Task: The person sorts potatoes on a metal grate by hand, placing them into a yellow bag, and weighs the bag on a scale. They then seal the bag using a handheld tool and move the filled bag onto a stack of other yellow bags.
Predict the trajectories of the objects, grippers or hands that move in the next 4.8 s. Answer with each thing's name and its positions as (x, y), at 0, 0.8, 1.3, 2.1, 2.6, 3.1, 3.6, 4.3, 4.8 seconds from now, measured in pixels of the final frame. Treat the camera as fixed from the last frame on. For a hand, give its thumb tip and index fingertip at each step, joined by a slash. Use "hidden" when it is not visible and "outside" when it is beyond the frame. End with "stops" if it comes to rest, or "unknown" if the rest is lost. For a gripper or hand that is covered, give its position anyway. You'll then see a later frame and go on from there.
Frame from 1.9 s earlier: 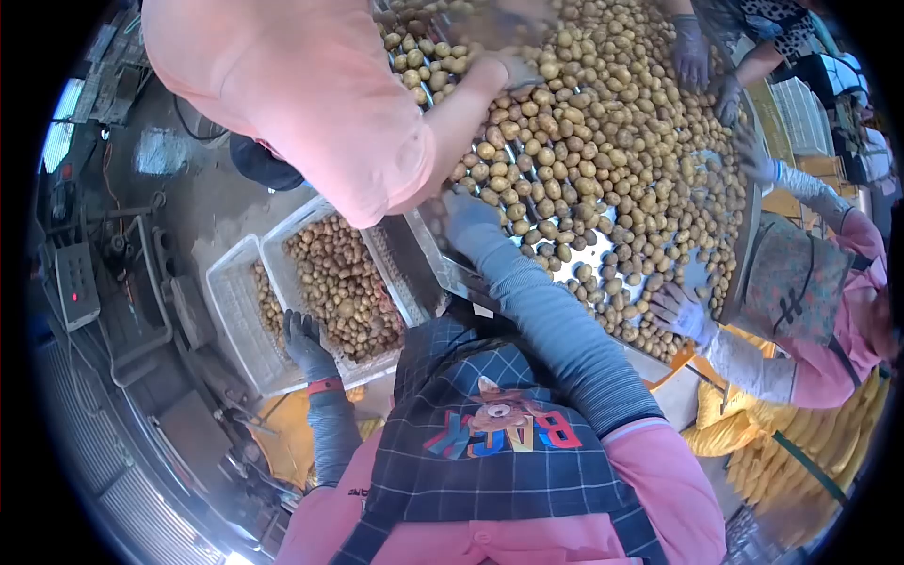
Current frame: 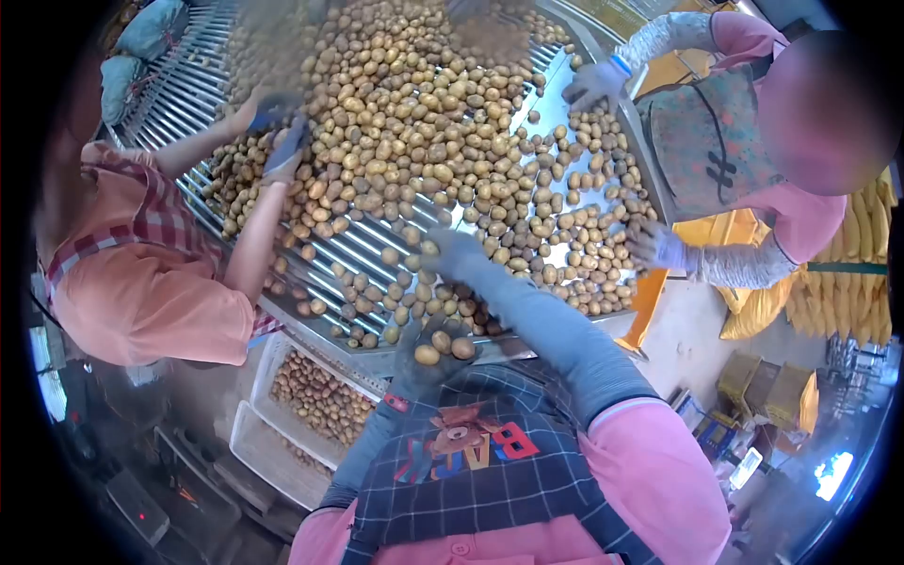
yellow woven bag with potatoes: (643, 311) (643, 311) (643, 311) (643, 311) (643, 311) (644, 289) (648, 316) (673, 406) (666, 467)
metal bag stand: hidden hidden hidden (635, 353) (635, 353) (654, 298) (650, 314) (608, 415) (635, 487)
few small potatoes: (444, 347) (391, 383) (322, 479) hidden hidden hidden hidden hidden hidden
left hand: (467, 350)/(456, 325) (405, 373)/(396, 366) (315, 468)/(313, 465) (415, 405)/(402, 385) (601, 308)/(593, 288) (660, 331)/(653, 321) (630, 493)/(621, 487) (679, 418)/(677, 416) (681, 449)/(683, 440)
right hand: (428, 259)/(434, 245) (505, 287)/(494, 269) (487, 331)/(473, 313) (538, 318)/(534, 304) (633, 307)/(633, 295) (624, 355)/(620, 346) (635, 377)/(628, 369) (721, 376)/(718, 374) (683, 448)/(679, 450)

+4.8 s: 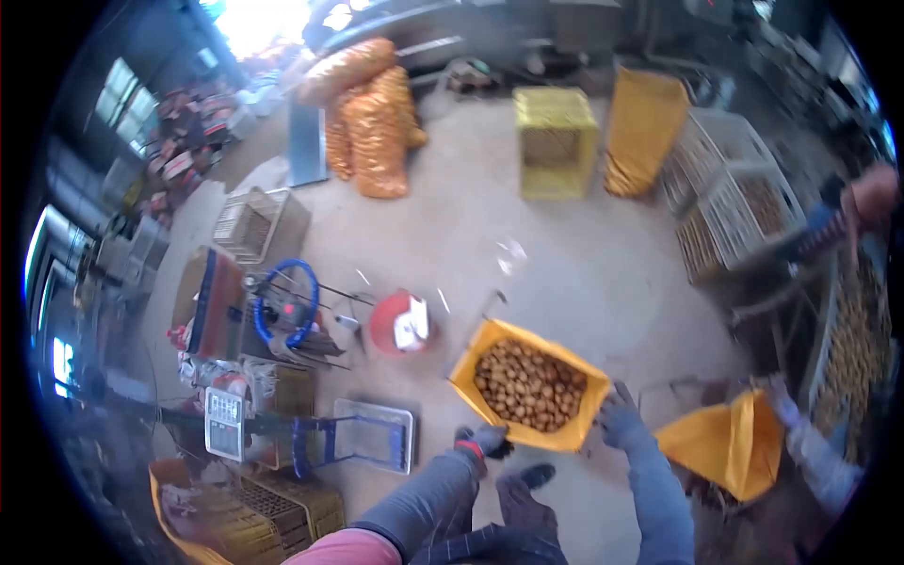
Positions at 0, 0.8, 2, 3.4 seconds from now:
yellow woven bag with potatoes: (530, 384) (522, 390) (495, 400) (297, 476)
metal bag stand: (483, 322) (521, 348) stops
left hand: (507, 425)/(508, 438) (488, 437)/(499, 448) (449, 449)/(453, 448) (289, 537)/(294, 528)
right hand: (608, 427)/(597, 420) (634, 345)/(651, 338) (535, 349)/(532, 356) (249, 402)/(250, 403)

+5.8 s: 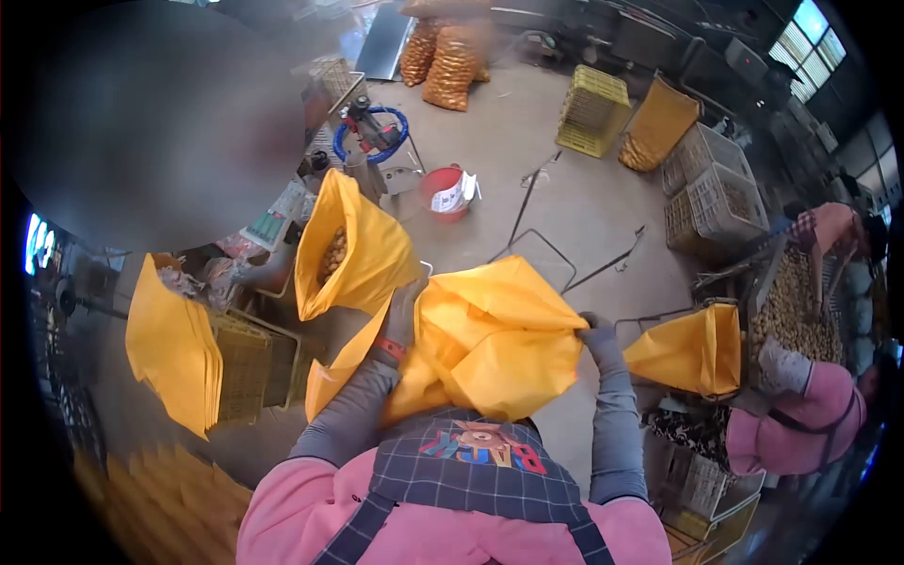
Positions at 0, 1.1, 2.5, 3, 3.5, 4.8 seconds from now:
empty yellow woven bag: (487, 339) (578, 256) (598, 272) (586, 265) (573, 289) (540, 221)
left hand: (417, 289)/(425, 279) (512, 280)/(504, 270) (593, 288)/(584, 273) (535, 305)/(544, 286) (557, 297)/(531, 296) (521, 204)/(522, 200)
right hand: (576, 323)/(579, 307) (605, 190)/(602, 184) (610, 212)/(598, 215) (619, 185)/(611, 174) (604, 240)/(597, 242) (547, 170)/(544, 171)

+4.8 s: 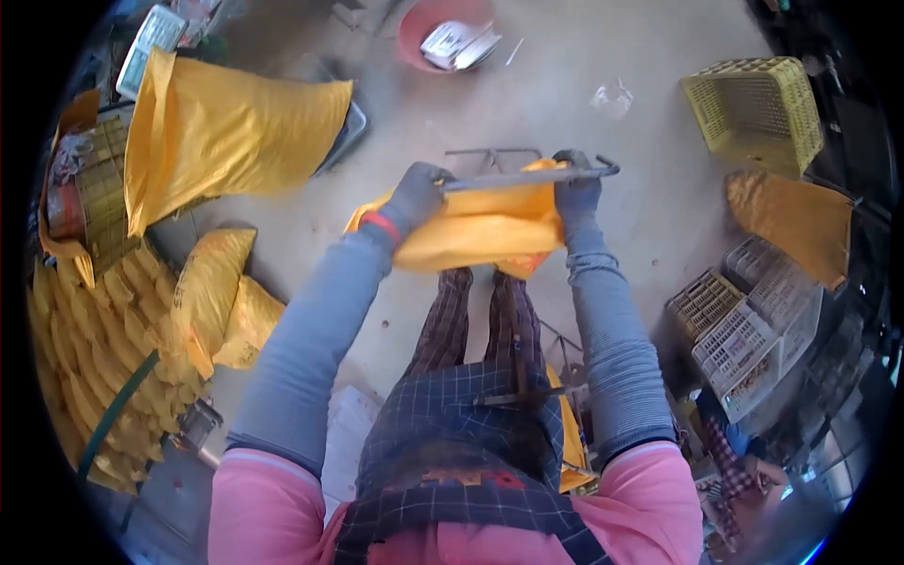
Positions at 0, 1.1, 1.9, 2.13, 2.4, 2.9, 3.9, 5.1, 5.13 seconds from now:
metal bag stand: (523, 177) (523, 177) (523, 177) (523, 177) (488, 362) (328, 506) outside hidden hidden
empty yellow woven bag: (473, 226) (519, 297) (513, 284) (513, 284) (489, 262) (399, 406) (387, 422) stops
left hand: (440, 196)/(454, 184) (473, 374)/(477, 377) (434, 329)/(438, 315) (355, 277)/(365, 271) (255, 253)/(260, 253) (328, 433)/(341, 419) outside (610, 537)/(620, 521) (604, 536)/(620, 519)
right hand: (561, 163)/(558, 157) (575, 363)/(586, 350) (642, 274)/(652, 246) (593, 389)/(595, 388) (501, 398)/(494, 382) (351, 489)/(361, 482) (438, 505)/(441, 497) (622, 540)/(625, 530) (625, 542)/(629, 530)

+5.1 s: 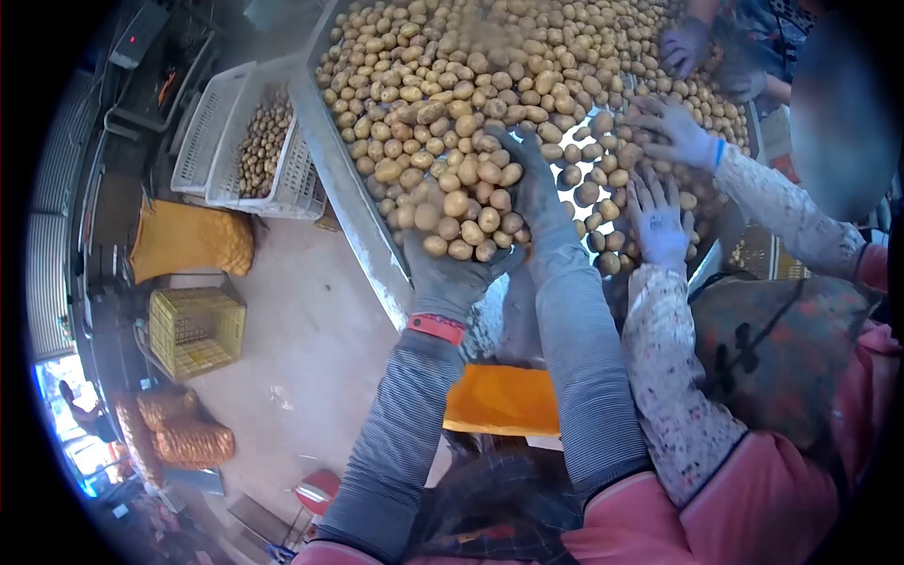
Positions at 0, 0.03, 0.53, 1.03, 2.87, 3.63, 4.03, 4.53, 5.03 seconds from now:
handful of potatoes: (470, 209) (471, 207) (478, 260) (466, 415) hidden hidden hidden hidden hidden
left hand: (488, 237)/(474, 194) (511, 237)/(475, 190) (449, 259)/(481, 238) (428, 395)/(464, 397) outside outside outside (473, 418)/(504, 413) (447, 368)/(500, 359)
right hand: (505, 134)/(489, 137) (495, 122)/(476, 134) (473, 190)/(455, 189) (453, 361)/(441, 349) outside (439, 536)/(443, 534) (525, 480)/(529, 459) (432, 285)/(448, 249) (392, 240)/(404, 210)

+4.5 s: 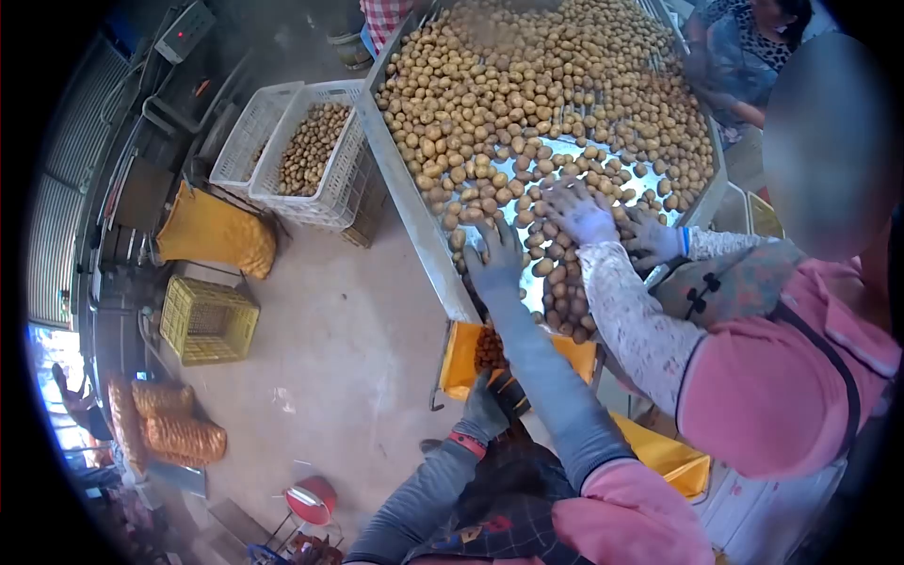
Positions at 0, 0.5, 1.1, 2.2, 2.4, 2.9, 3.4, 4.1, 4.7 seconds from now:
handful of potatoes: hidden (479, 283) (505, 358) outside outside hidden hidden hidden hidden
handful of potatoes: hidden hidden hidden hidden hidden hidden hidden (489, 279) (497, 346)
left hand: (488, 369)/(513, 369) (470, 322)/(512, 316) (491, 365)/(516, 356) outside outside outside outside/(337, 559) (471, 328)/(507, 326) (482, 332)/(514, 330)
right hand: (466, 249)/(480, 223) (436, 222)/(444, 204) (496, 361)/(505, 351) outside outside outside (387, 510)/(382, 497) (467, 212)/(490, 193) (493, 326)/(501, 315)

